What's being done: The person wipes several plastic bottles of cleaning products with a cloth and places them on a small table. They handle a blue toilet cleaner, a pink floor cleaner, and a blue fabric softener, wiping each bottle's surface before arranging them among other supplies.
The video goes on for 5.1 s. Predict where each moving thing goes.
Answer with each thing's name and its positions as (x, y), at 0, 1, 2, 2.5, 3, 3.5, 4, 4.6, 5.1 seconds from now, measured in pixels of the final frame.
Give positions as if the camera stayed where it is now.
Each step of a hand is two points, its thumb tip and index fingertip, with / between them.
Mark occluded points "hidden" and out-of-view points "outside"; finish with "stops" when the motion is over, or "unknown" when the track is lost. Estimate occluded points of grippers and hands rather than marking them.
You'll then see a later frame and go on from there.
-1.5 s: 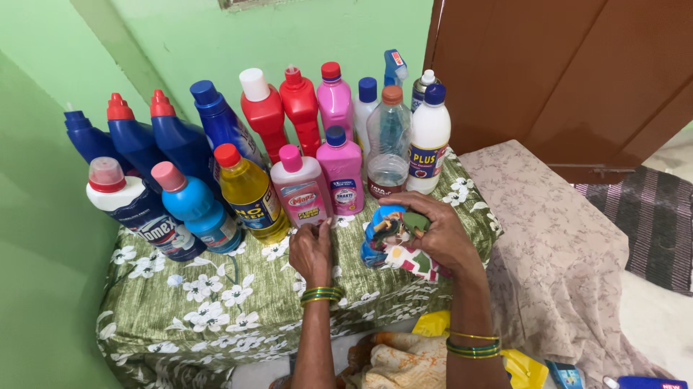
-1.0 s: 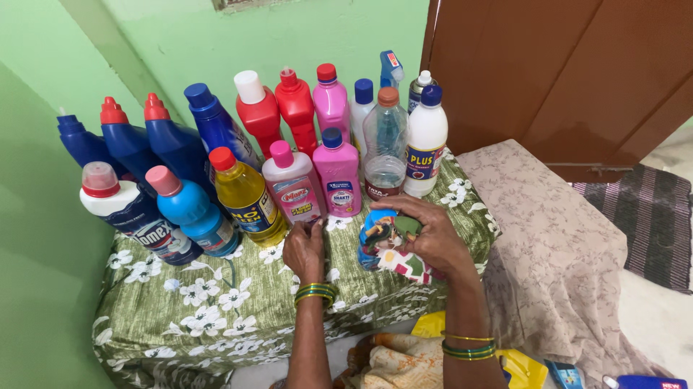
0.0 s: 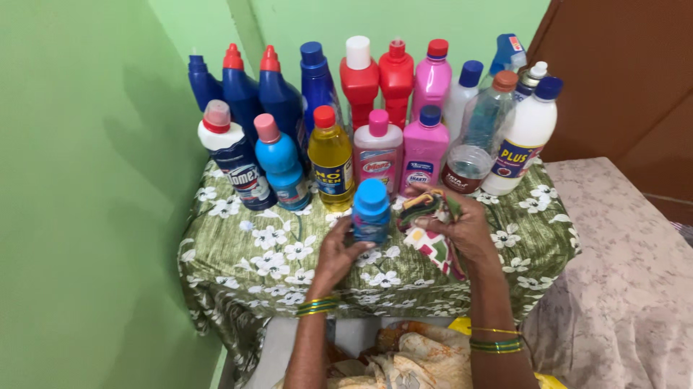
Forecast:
multicoloured wiping cloth: (432, 229) (352, 261) (371, 249) (464, 244) (434, 239) (434, 234) (432, 237) (435, 237) (461, 249)
small blue fabric softener bottle: (370, 214) (309, 199) stops
left hand: (374, 246)/(362, 216) (318, 229)/(303, 205) (297, 239)/(283, 223) (360, 259)/(348, 238) (433, 146)/(437, 101) (431, 132)/(433, 117) (432, 138)/(432, 116) (447, 123)/(446, 93) (419, 268)/(410, 244)
right hand: (413, 225)/(414, 187) (347, 263)/(336, 235) (363, 243)/(361, 216) (460, 236)/(461, 224) (427, 232)/(425, 204) (425, 229)/(423, 206) (425, 228)/(423, 206) (429, 230)/(426, 207) (463, 244)/(462, 215)

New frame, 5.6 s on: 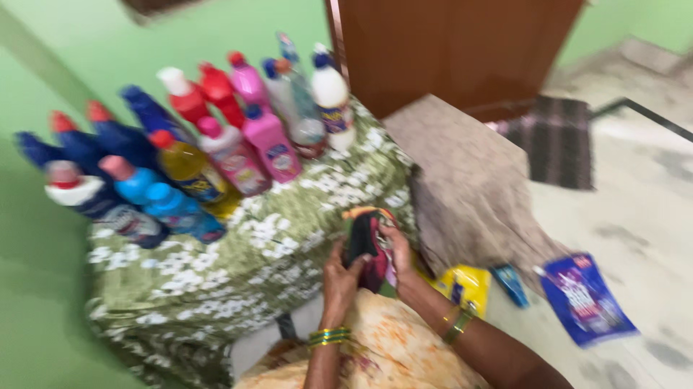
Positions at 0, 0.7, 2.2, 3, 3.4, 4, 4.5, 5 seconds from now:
multicoloured wiping cloth: (369, 246) (476, 266) (512, 298) (503, 325) (461, 306) (384, 247) (280, 274) (298, 283)
blue Comfort fabric softener bottle: (510, 284) (510, 284) (504, 280) (504, 299) (434, 286) (317, 274) (267, 273) (292, 276)
left hand: (365, 257)/(346, 237) (460, 274)/(446, 246) (451, 288)/(446, 273) (432, 273)/(428, 260) (414, 274)/(406, 249) (310, 319)/(289, 285) (271, 313)/(254, 296) (306, 321)/(282, 287)
right hand: (385, 228)/(371, 226) (481, 257)/(471, 253) (505, 288)/(509, 290) (498, 318)/(501, 323) (459, 317)/(450, 309) (358, 309)/(340, 287) (286, 261)/(279, 226) (290, 287)/(296, 227)

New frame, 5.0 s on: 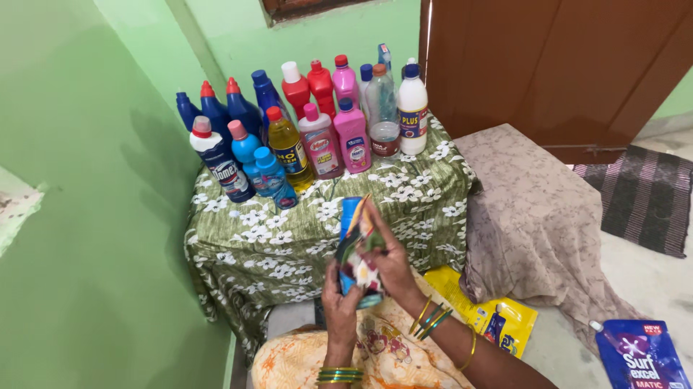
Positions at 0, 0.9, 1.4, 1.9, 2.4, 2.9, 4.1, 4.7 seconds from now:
multicoloured wiping cloth: (362, 251) (406, 225) (390, 226) (371, 257) (399, 239) (390, 234) (350, 272) (396, 221)
blue Comfort fabric softener bottle: (353, 251) (398, 268) (378, 251) (350, 238) (378, 255) (374, 249) (337, 245) (376, 278)
left hand: (360, 285)/(346, 253) (409, 300)/(381, 262) (384, 288)/(367, 256) (356, 277)/(336, 248) (360, 275)/(365, 256) (377, 275)/(361, 252) (328, 277)/(325, 252) (351, 291)/(367, 267)
right hand: (355, 252)/(370, 206) (401, 218)/(407, 179) (387, 223)/(382, 204) (372, 247)/(366, 238) (397, 227)/(375, 221) (385, 230)/(382, 220) (346, 283)/(344, 246) (393, 213)/(373, 189)

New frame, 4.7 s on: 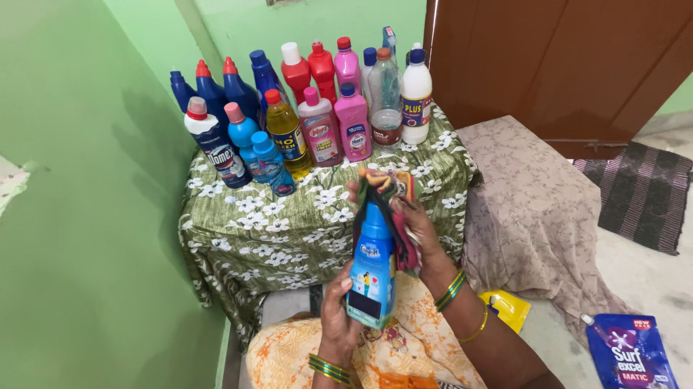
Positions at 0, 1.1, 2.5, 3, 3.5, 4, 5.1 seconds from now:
multicoloured wiping cloth: (394, 211) (368, 238) (387, 226) (385, 216) (375, 217) (353, 251) (386, 245)
blue Comfort fabric softener bottle: (372, 268) (347, 247) (365, 267) (374, 273) (359, 260) (330, 246) (353, 260)
left hand: (347, 281)/(363, 257) (352, 277)/(339, 251) (344, 288)/(356, 260) (349, 279)/(362, 262) (363, 285)/(352, 260) (333, 280)/(326, 258) (328, 285)/(343, 263)
right hand: (391, 202)/(370, 177) (358, 235)/(354, 211) (385, 225)/(368, 192) (381, 206)/(365, 198) (370, 200)/(361, 182) (346, 239)/(337, 232) (386, 223)/(348, 211)

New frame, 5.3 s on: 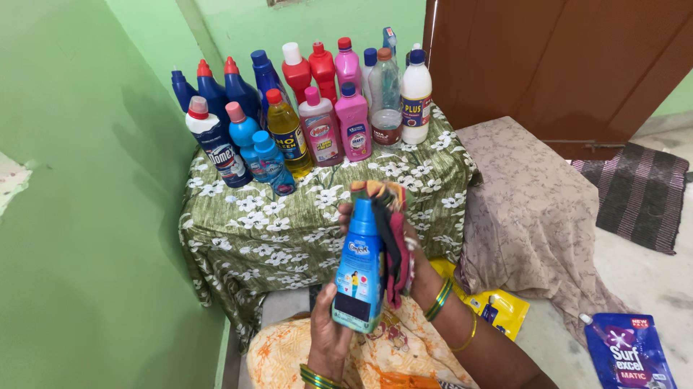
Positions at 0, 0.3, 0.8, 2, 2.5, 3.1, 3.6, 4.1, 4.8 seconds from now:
multicoloured wiping cloth: (392, 232) (395, 216) (383, 212) (366, 259) (389, 217) (365, 216) (340, 234) (327, 271) (342, 255)
blue Comfort fabric softener bottle: (360, 268) (373, 262) (366, 255) (337, 240) (364, 267) (350, 256) (326, 248) (313, 250) (322, 256)
left hand: (331, 284)/(347, 273) (344, 279)/(355, 262) (373, 296)/(360, 260) (335, 283)/(327, 254) (338, 291)/(365, 272) (365, 285)/(328, 247) (347, 275)/(305, 247) (306, 290)/(302, 253) (317, 288)/(310, 251)
right hand: (399, 215)/(356, 192) (395, 195)/(366, 199) (384, 192)/(364, 188) (362, 242)/(352, 237) (393, 195)/(351, 202) (366, 207)/(365, 191) (347, 248)/(340, 225) (333, 303)/(325, 263) (347, 274)/(344, 239)

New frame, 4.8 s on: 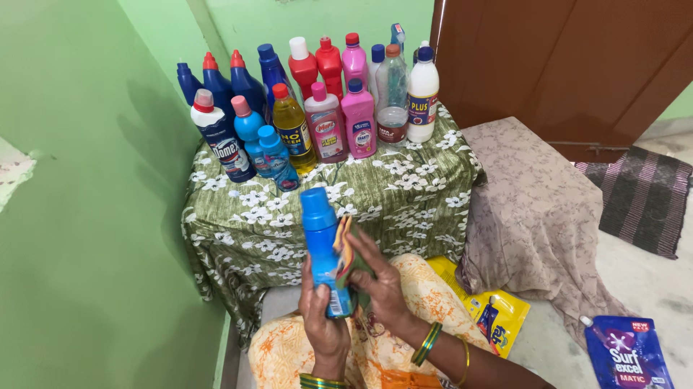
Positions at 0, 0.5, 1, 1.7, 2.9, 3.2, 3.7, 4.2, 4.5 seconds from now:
multicoloured wiping cloth: (346, 254) (377, 222) (394, 222) (356, 269) (390, 227) (379, 225) (355, 262) (369, 246) (332, 271)
blue Comfort fabric softener bottle: (326, 254) (362, 271) (376, 271) (319, 245) (368, 270) (356, 253) (328, 255) (335, 251) (337, 240)
left hand: (321, 287)/(313, 249) (346, 297)/(348, 261) (347, 285)/(355, 258) (317, 267)/(301, 245) (342, 279)/(362, 260) (363, 288)/(335, 251) (334, 282)/(314, 255) (334, 274)/(321, 251) (322, 281)/(327, 257)
right hand: (351, 273)/(349, 238) (378, 214)/(376, 179) (382, 201)/(371, 171) (344, 256)/(343, 218) (377, 212)/(359, 176) (365, 205)/(365, 167) (339, 246)/(333, 208) (348, 251)/(353, 209) (327, 298)/(321, 254)

